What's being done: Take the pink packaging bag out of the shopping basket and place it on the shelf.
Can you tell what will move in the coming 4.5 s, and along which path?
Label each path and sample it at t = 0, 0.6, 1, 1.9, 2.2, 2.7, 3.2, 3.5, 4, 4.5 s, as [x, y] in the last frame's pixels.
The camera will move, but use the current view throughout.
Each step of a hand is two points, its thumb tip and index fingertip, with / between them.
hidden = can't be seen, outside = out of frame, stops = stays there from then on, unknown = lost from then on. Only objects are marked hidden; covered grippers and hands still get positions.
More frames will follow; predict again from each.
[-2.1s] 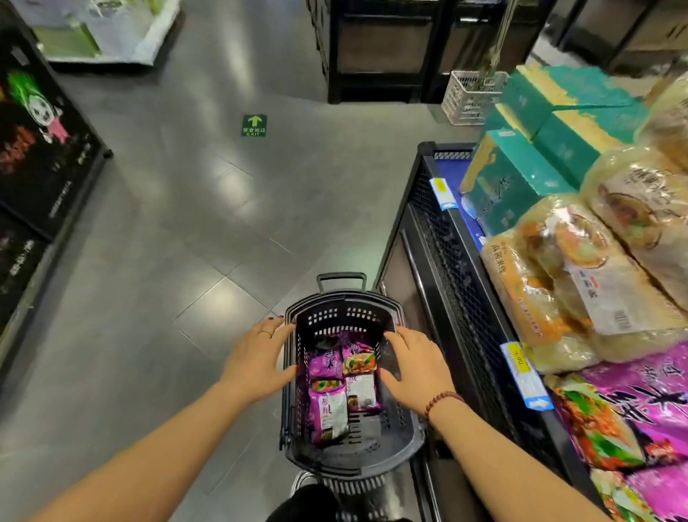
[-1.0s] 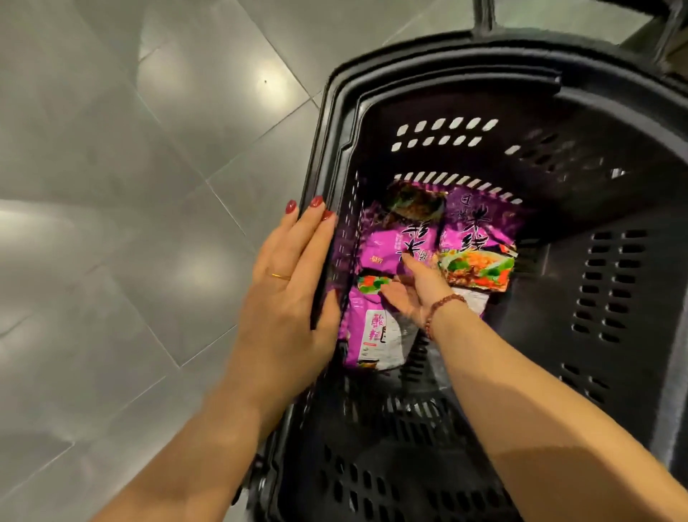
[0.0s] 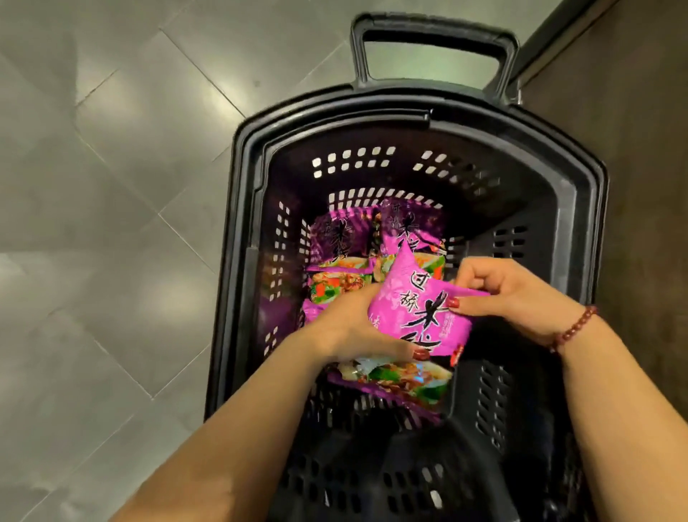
pink rice noodle bag: [409, 328] [345, 325] [348, 335] hidden hidden hidden hidden hidden hidden hidden
pink rice noodle bag: [414, 237] [406, 238] [403, 256] hidden hidden hidden hidden hidden hidden hidden
left hand: [421, 356]/[403, 291] [363, 331]/[353, 336] [365, 344]/[349, 343] unknown
right hand: [449, 310]/[465, 299] [394, 249]/[444, 242] [389, 273]/[414, 256] unknown

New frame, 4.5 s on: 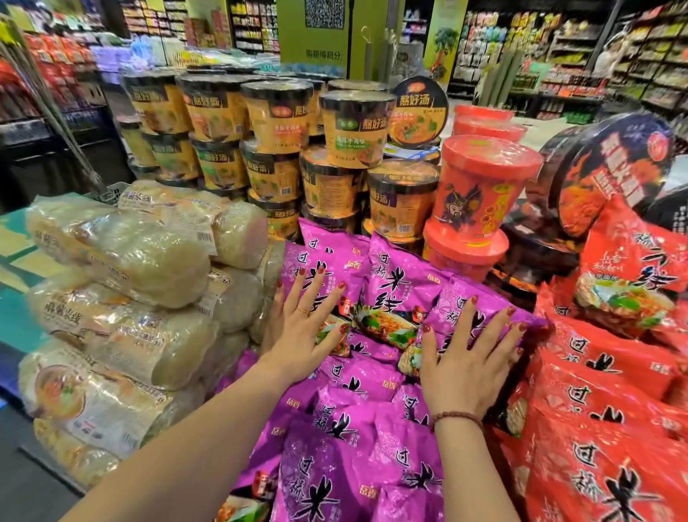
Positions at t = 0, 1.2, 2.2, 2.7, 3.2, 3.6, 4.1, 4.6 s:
left hand: [343, 321]/[341, 282] outside outside outside outside outside outside outside
right hand: [432, 332]/[474, 303] outside outside outside outside outside outside outside

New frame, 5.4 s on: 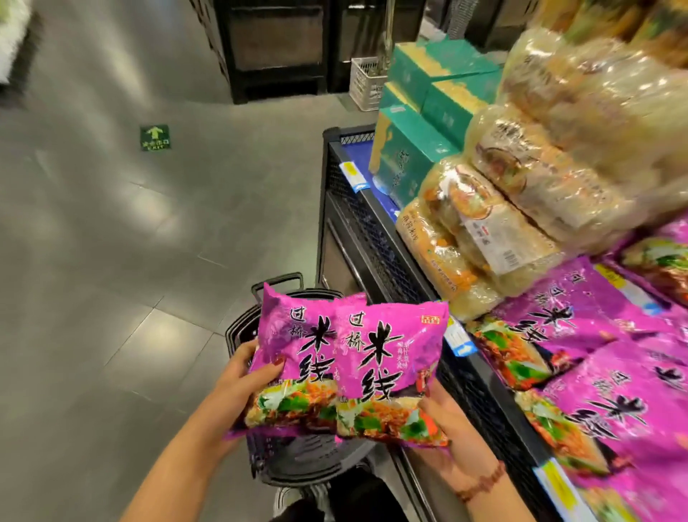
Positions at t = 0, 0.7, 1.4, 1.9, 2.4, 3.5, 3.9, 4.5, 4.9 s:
pink rice noodle bag: [299, 364] [587, 343] outside outside outside outside outside hidden hidden
pink rice noodle bag: [389, 371] outside outside outside outside outside outside hidden hidden
left hand: [296, 378]/[284, 348] [570, 364]/[530, 314] [675, 291]/outside [631, 271]/[648, 245] outside outside [519, 308]/[540, 281] [252, 367]/[247, 346] [277, 390]/[267, 372]
right hand: [411, 419]/[390, 367] [668, 419]/[677, 400] outside outside outside outside [610, 336]/[621, 314] [333, 349]/[338, 329] [307, 354]/[309, 338]

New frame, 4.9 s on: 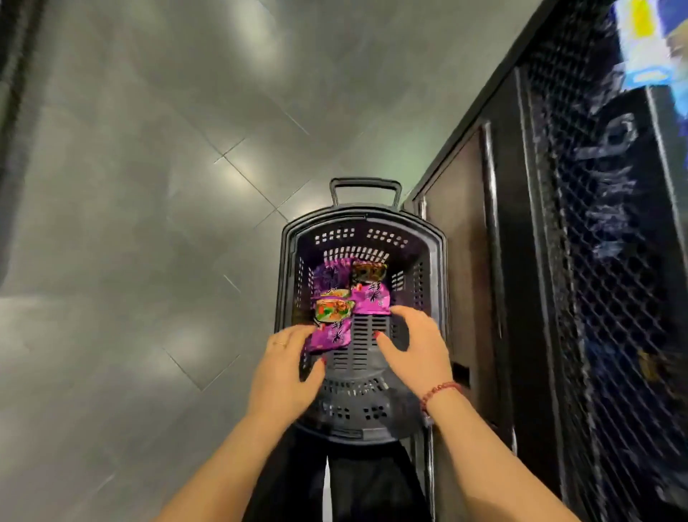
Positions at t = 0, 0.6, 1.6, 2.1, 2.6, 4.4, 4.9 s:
pink rice noodle bag: [331, 324] [331, 324] [358, 339] [332, 330] [327, 334] hidden hidden
left hand: [320, 359]/[314, 328] [334, 341]/[327, 331] [358, 337]/[354, 322] [328, 332]/[331, 334] [326, 337]/[329, 339] unknown
right hand: [375, 331]/[386, 305] [349, 321]/[358, 309] [359, 339]/[353, 330] [366, 289]/[386, 285] [355, 294]/[366, 295] unknown

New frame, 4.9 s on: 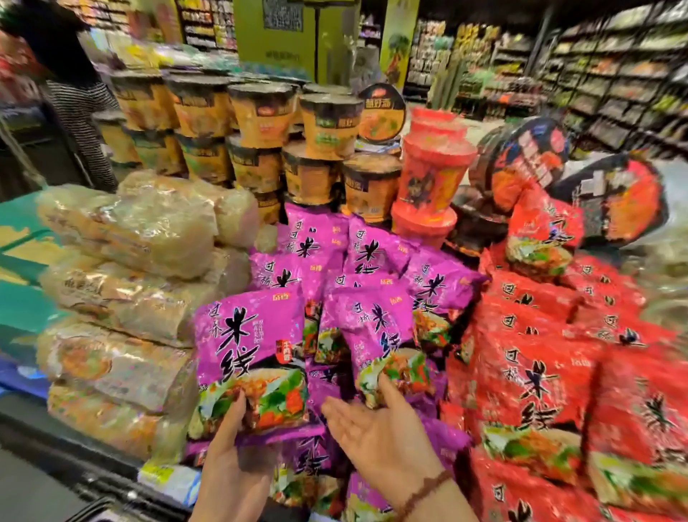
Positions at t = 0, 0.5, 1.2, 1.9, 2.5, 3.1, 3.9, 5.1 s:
pink rice noodle bag: [253, 364] [275, 358] [279, 351] [271, 354] [278, 314] [279, 314] [278, 325] [278, 325]
pink rice noodle bag: [382, 342] [385, 348] [434, 313] [426, 325] stops
left hand: [253, 411]/[273, 386] [271, 402]/[294, 376] [276, 376]/[291, 378] [267, 381]/[283, 374] [273, 381]/[247, 333] [285, 375]/[276, 315] [239, 407]/[226, 362] outside
right hand: [374, 372]/[338, 398] [377, 370]/[424, 326] [390, 329]/[440, 292] [313, 349]/[353, 312] [280, 338]/[294, 336] [286, 332]/[280, 287] [250, 378]/[245, 337] outside

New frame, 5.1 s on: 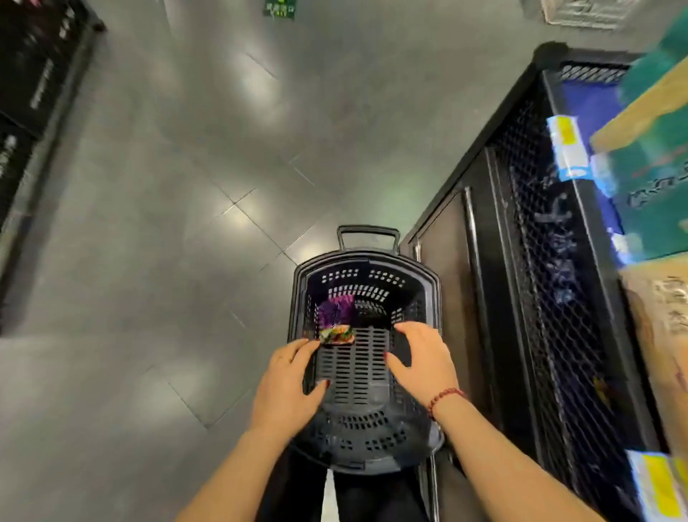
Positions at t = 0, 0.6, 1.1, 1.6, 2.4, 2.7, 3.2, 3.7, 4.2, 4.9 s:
pink rice noodle bag: [337, 320] [337, 320] [331, 320] [348, 324] [423, 444] hidden hidden hidden hidden outside
left hand: [327, 377]/[317, 337] [345, 376]/[330, 357] [346, 372]/[331, 354] [351, 360]/[337, 337] [388, 451]/[376, 353] outside unknown
right hand: [386, 350]/[395, 321] [347, 330]/[360, 318] [332, 326]/[342, 326] [354, 334]/[357, 329] [457, 460]/[471, 436] unknown

